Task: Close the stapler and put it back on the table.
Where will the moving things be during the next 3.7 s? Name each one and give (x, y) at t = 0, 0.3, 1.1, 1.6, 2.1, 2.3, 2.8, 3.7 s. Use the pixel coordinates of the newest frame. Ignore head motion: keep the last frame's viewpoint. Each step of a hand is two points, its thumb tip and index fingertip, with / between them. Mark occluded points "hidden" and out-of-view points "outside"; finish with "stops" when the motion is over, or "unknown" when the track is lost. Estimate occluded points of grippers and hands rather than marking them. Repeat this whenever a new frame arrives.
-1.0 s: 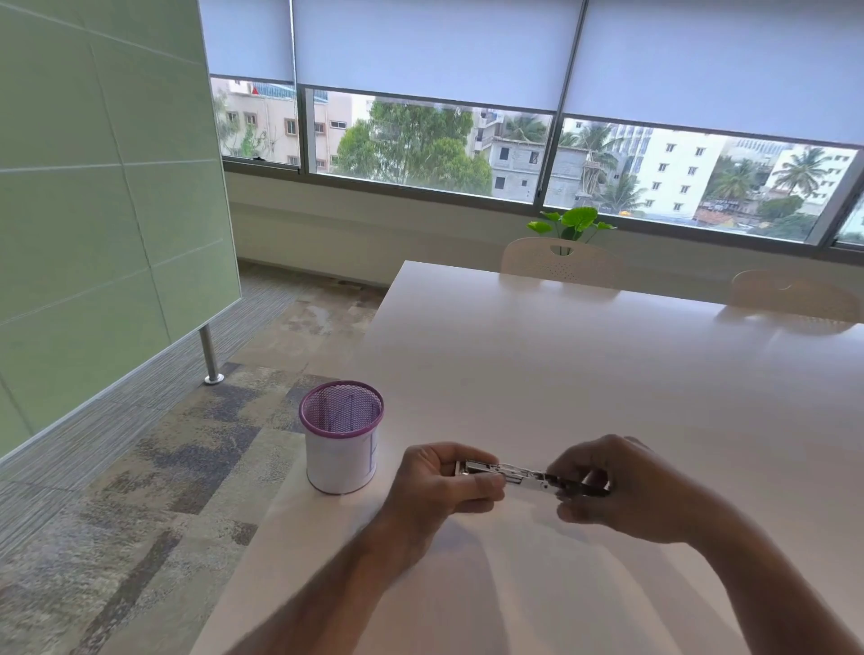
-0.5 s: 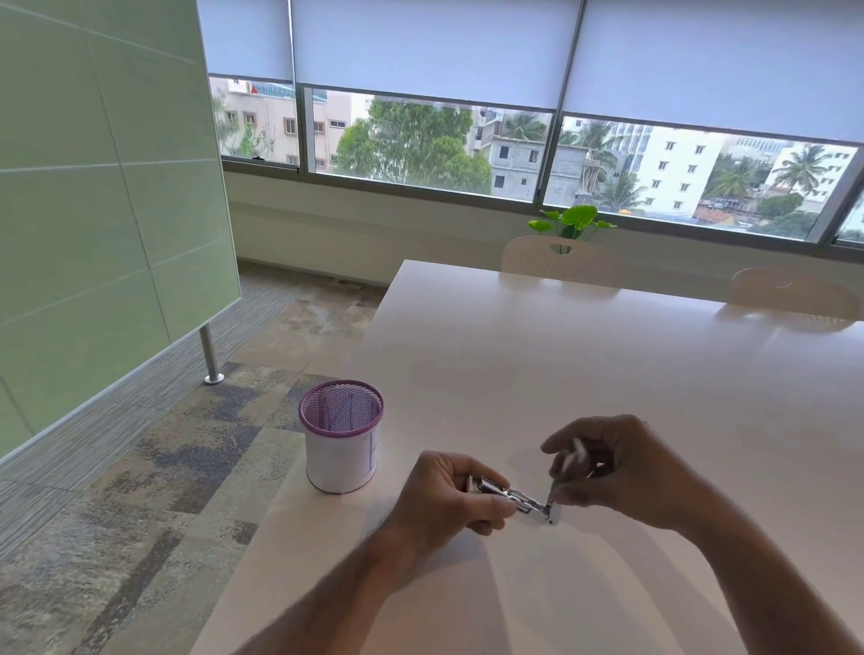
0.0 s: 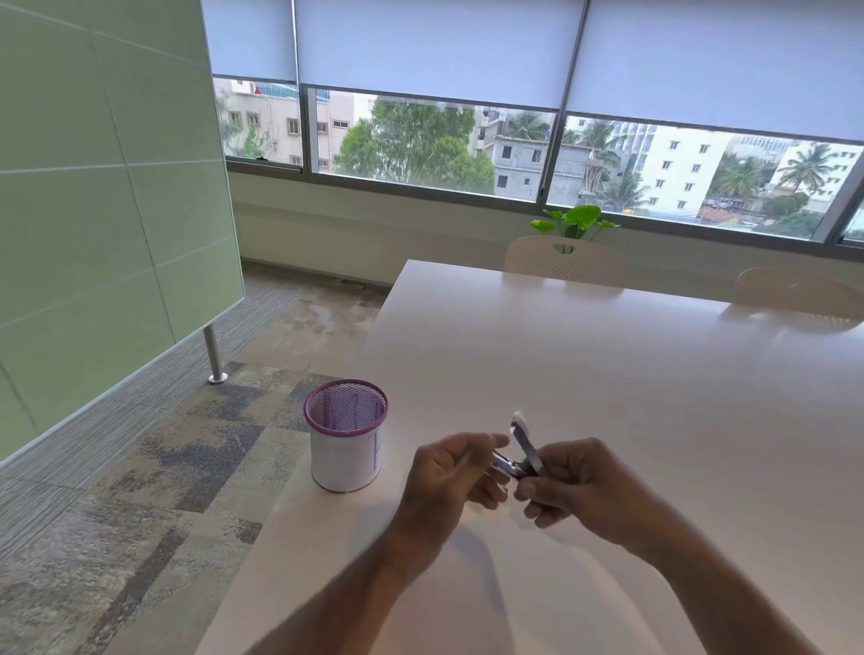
small metal stapler: (520, 456) (494, 472) (487, 494) (487, 494) (487, 494) (485, 495) (495, 517) (514, 545)
left hand: (491, 433)/(509, 443) (419, 402)/(519, 418) (429, 405)/(493, 470) (429, 405)/(491, 470) (426, 403)/(495, 466) (434, 401)/(495, 462) (472, 411)/(500, 460) (453, 473)/(439, 440)
right hand: (520, 494)/(524, 495) (493, 505)/(487, 507) (477, 499)/(463, 489) (472, 499)/(461, 486) (474, 494)/(462, 488) (473, 493)/(463, 492) (487, 532)/(493, 535) (505, 559)/(549, 579)

